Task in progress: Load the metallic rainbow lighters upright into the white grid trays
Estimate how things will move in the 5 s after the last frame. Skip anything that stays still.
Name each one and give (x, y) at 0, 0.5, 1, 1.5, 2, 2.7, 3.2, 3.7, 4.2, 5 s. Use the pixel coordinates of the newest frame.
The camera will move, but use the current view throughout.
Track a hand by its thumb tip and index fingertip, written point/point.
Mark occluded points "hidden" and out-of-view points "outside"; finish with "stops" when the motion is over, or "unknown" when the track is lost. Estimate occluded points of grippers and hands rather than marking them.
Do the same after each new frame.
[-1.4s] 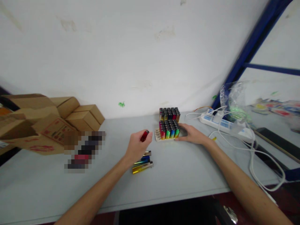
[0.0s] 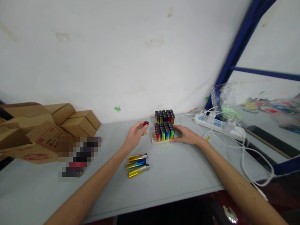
red and gold metallic lighter: (145, 128) (152, 128) stops
copper-gold metallic lighter: (138, 157) (138, 157) (138, 157) (138, 157) (138, 148) (137, 137) (134, 141) (135, 142) (137, 141) (149, 129)
left hand: (149, 126)/(148, 126) (153, 126)/(153, 123) (154, 128)/(153, 126) (148, 140)/(147, 136) (144, 147)/(145, 147) (145, 135)/(141, 140) (140, 139)/(135, 148) (142, 140)/(136, 148) (144, 139)/(140, 143) (153, 130)/(152, 127)

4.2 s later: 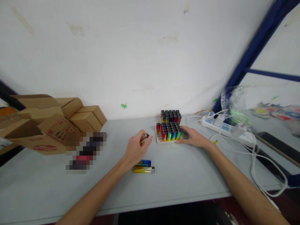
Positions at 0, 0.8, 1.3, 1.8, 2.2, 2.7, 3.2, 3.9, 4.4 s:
copper-gold metallic lighter: (143, 139) (155, 127) (159, 131) stops
blue and yellow metallic lighter: (142, 163) (142, 163) (142, 163) (142, 163) (142, 163) (149, 147) (143, 139) stops
left hand: (150, 137)/(146, 141) (160, 129)/(158, 126) (161, 129)/(161, 127) (159, 131)/(156, 128) (147, 160)/(145, 159) (152, 148)/(152, 148) (150, 137)/(146, 143) (147, 138)/(142, 147) (148, 138)/(142, 146)

